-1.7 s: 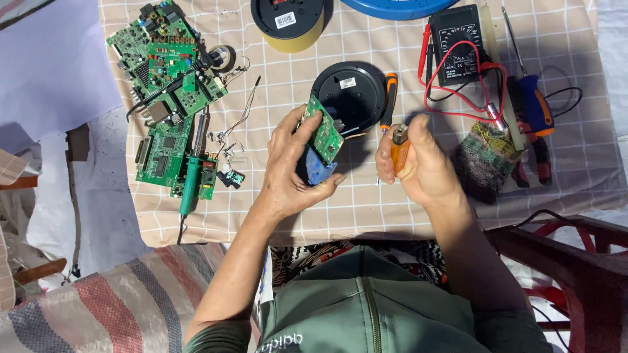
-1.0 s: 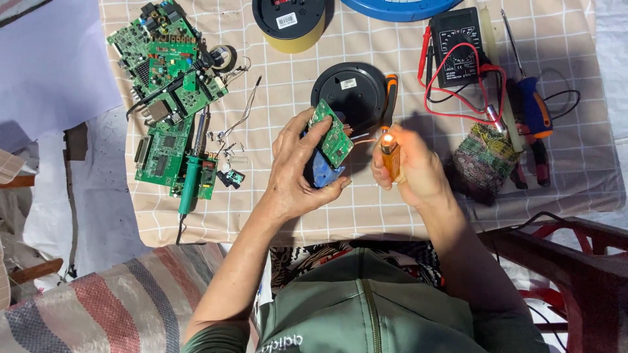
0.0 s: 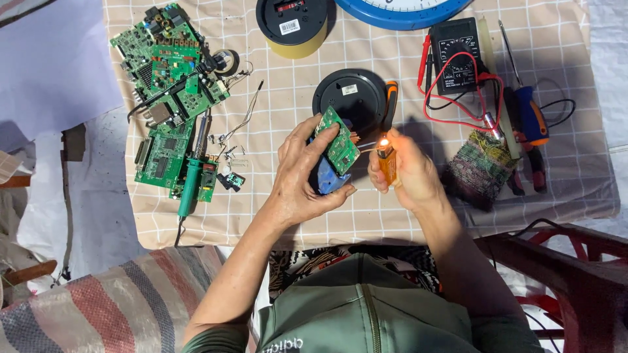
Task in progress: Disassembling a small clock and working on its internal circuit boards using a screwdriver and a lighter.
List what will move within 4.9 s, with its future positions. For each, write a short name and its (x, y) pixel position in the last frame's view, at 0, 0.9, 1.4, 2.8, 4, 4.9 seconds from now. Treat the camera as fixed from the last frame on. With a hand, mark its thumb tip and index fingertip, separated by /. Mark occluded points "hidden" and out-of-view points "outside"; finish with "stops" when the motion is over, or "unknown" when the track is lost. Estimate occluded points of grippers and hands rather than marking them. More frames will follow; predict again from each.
right hand: (393, 129)/(374, 166) (398, 125)/(376, 164) (394, 129)/(376, 164) (406, 123)/(378, 161) (390, 129)/(372, 165) (421, 116)/(380, 150)

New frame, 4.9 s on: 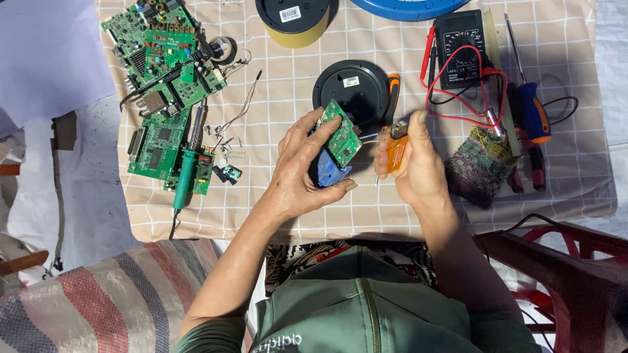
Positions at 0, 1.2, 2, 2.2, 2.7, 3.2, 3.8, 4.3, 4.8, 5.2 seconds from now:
green circuit board with blue plastic casing: (337, 145) (338, 144) (338, 144) (337, 143) (337, 143) (340, 144) (342, 145) (343, 143) (316, 128) outside
orange lighter: (396, 149) (397, 158) (393, 155) (396, 158) (396, 160) (391, 160) (388, 159) (388, 153) (421, 146) (418, 139)
left hand: (354, 185)/(338, 117) (354, 184)/(339, 118) (354, 185)/(339, 119) (353, 185)/(338, 118) (353, 184)/(338, 118) (356, 184)/(341, 117) (359, 184)/(345, 118) (359, 184)/(346, 117) (335, 164)/(309, 100) outside
right hand: (425, 110)/(381, 144) (404, 123)/(384, 157) (406, 118)/(378, 158) (403, 123)/(382, 158) (403, 122)/(383, 158) (395, 130)/(379, 159) (394, 124)/(375, 159) (403, 115)/(375, 152) (435, 132)/(420, 136) (419, 144)/(413, 147)

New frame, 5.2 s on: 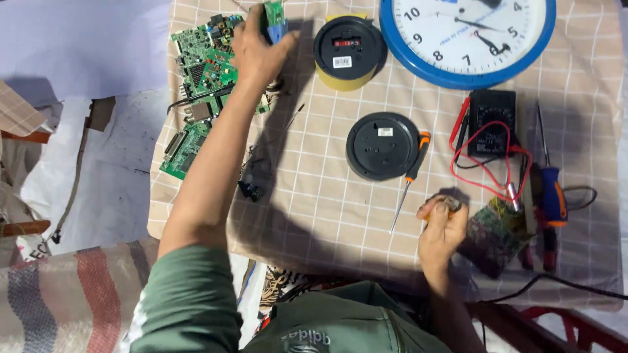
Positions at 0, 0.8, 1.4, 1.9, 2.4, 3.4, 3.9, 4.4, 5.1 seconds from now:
green circuit board with blue plastic casing: (275, 22) (274, 12) (274, 51) stops
orange lighter: (447, 204) (440, 202) (511, 158) (557, 131) (557, 150) stops
green-handled soldering iron: (228, 172) (228, 172) (228, 172) (228, 172) (228, 172) (256, 177) (264, 176) (257, 167) (265, 170)
left hand: (294, 38)/(260, 6) (292, 19)/(256, 1) (184, 82)/(179, 75) (218, 164)/(217, 159) (204, 204)/(195, 208) (256, 202)/(242, 196) (266, 204)/(249, 195) (256, 195)/(243, 186) (214, 191)/(196, 191)
right hand: (443, 204)/(436, 206) (432, 204)/(432, 200) (597, 150)/(596, 137) (559, 138)/(556, 154) (563, 170)/(552, 189) (420, 225)/(419, 225) (410, 229)/(409, 222) stops

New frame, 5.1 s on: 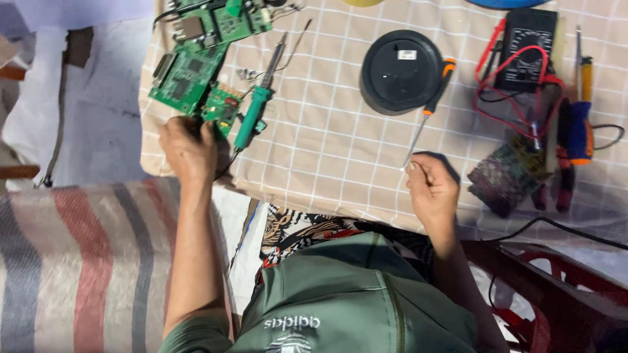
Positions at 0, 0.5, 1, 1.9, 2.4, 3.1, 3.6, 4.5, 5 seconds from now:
small round black clock: (402, 70) (402, 70) (402, 70) (402, 70) (404, 75) (400, 78) (398, 78) (408, 91) (405, 91)
orange and black screwdriver: (429, 111) (429, 111) (429, 111) (430, 116) (467, 115) (444, 113) (442, 111) (452, 116) (448, 115)
left hand: (208, 125)/(188, 124) (205, 122)/(179, 120) (205, 125)/(182, 123) (370, 97)/(354, 68) (385, 91)/(377, 58) (366, 76)/(364, 50) (373, 75)/(365, 52) (389, 77)/(387, 52) (405, 125)/(381, 53)
right hand: (413, 165)/(413, 158) (411, 167)/(411, 160) (411, 168)/(409, 160) (419, 120)/(444, 93) (456, 122)/(474, 96) (430, 99)/(435, 95) (426, 98)/(434, 96) (438, 100)/(446, 101) (434, 98)/(443, 99)

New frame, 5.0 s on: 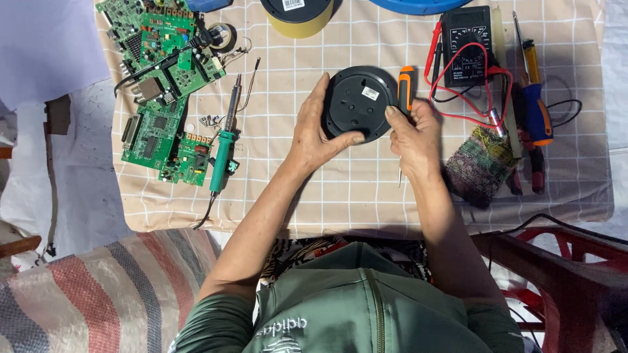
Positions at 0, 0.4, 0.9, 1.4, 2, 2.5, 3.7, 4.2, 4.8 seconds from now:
orange and black screwdriver: (403, 120) (430, 112) (408, 91) (394, 76) (385, 70) (377, 74) (357, 71) (377, 89) (374, 87)
left hand: (364, 138)/(325, 75) (364, 151)/(319, 81) stops
right hand: (387, 105)/(396, 105) (423, 95)/(426, 99) (407, 84)/(419, 63) (390, 76)/(470, 28) (383, 73)/(452, 22) (373, 77)/(429, 27) (358, 73)/(376, 40) (383, 81)/(413, 51) (383, 82)/(411, 55)

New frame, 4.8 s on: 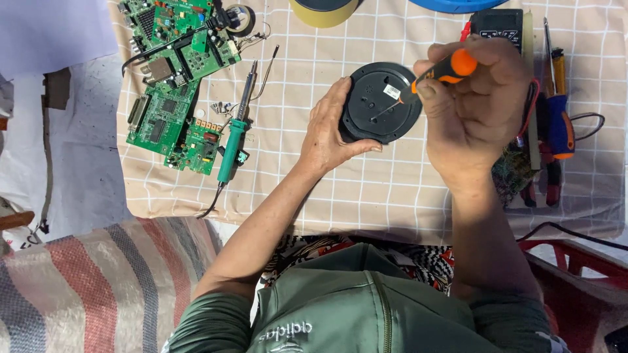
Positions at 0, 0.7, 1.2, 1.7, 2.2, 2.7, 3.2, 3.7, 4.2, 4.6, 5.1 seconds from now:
orange and black screwdriver: (417, 86) (408, 88) (418, 87) (413, 92) (415, 98) (413, 102) (452, 71) (429, 66) (426, 70) (435, 63) (438, 48)
right hand: (427, 82)/(461, 55) (419, 87)/(455, 60) (426, 84)/(467, 58) (425, 93)/(450, 54) (416, 96)/(437, 62) (414, 105)/(454, 67) (485, 59)/(534, 22) (466, 55)/(474, 10) (436, 53)/(470, 26) (467, 57)/(491, 9) (467, 34)/outside

